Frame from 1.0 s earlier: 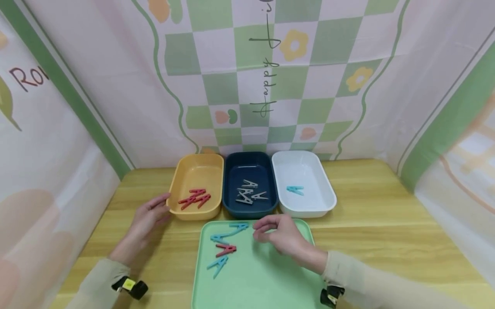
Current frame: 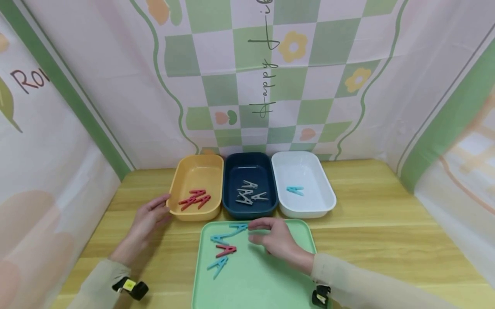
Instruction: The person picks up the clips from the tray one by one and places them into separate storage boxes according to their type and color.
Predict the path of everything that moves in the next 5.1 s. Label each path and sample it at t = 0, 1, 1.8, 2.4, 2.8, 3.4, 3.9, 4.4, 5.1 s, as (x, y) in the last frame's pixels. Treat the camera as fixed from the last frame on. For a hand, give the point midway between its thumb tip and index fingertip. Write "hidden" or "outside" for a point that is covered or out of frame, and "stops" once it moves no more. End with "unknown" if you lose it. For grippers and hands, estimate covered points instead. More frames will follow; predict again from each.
light blue clothespin: (239, 228) (239, 228) (239, 232) (238, 232) (239, 234) (242, 229) (248, 220) (261, 208) (285, 189)
right hand: (258, 231) (250, 229) (249, 232) (250, 231) (249, 233) (253, 228) (261, 218) (273, 207) (297, 189)

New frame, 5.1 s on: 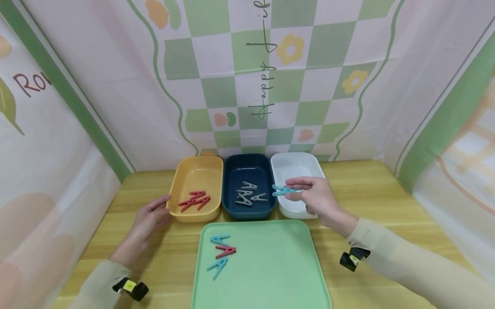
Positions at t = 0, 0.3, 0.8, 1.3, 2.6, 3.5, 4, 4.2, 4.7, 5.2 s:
light blue clothespin: (284, 190) (290, 183) (295, 187) (293, 190) hidden (293, 198) stops
right hand: (296, 190) (303, 182) (309, 185) (307, 188) (297, 197) (275, 233) (260, 239) (254, 241) (245, 243) (239, 248)

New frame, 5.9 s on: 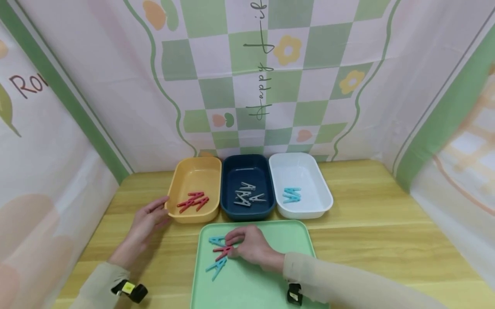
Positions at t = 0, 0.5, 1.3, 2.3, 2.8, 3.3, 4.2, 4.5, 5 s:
red clothespin: (224, 251) (226, 251) (239, 244) (251, 238) (252, 239) (250, 241) (249, 243) (248, 243) (252, 240)
light blue clothespin: (217, 240) (219, 241) (232, 238) (244, 231) stops
right hand: (236, 249) (238, 248) (251, 240) (265, 235) (266, 236) (264, 238) (265, 240) (260, 241) (265, 237)

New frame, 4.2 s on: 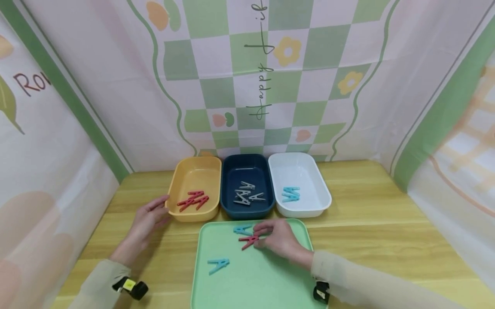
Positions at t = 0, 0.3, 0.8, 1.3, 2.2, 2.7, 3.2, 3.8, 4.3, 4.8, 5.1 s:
red clothespin: (249, 241) (247, 241) (251, 238) (242, 228) (218, 195) (205, 180) (198, 174) (198, 181) (202, 185) stops
right hand: (264, 239) (260, 239) (264, 235) (256, 224) (232, 192) (220, 178) (213, 171) (210, 173) (210, 177) (225, 211) (244, 225)

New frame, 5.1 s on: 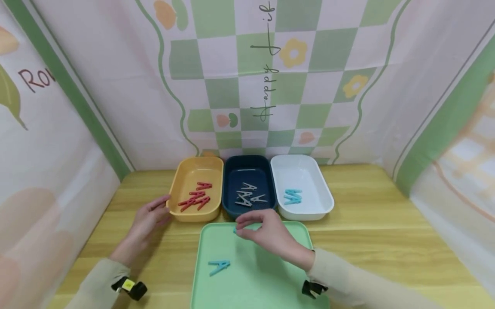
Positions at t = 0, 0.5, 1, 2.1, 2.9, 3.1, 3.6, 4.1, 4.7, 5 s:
light blue clothespin: (237, 231) (237, 231) (237, 231) (237, 231) (243, 234) stops
right hand: (246, 226) (267, 233) (270, 233) (256, 230) (256, 236) (256, 235) (259, 235) (259, 234) stops

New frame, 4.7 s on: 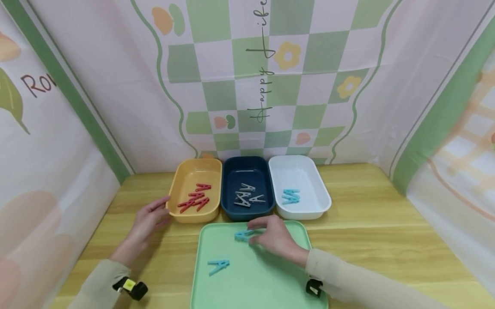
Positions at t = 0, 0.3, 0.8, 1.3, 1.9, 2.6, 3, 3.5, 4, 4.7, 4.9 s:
light blue clothespin: (244, 236) (244, 234) (256, 219) (276, 197) (294, 179) (293, 181) (295, 187) stops
right hand: (258, 233) (259, 231) (272, 216) (292, 195) (309, 179) (308, 178) (307, 176) (302, 181) (296, 199) (288, 221) (286, 225)

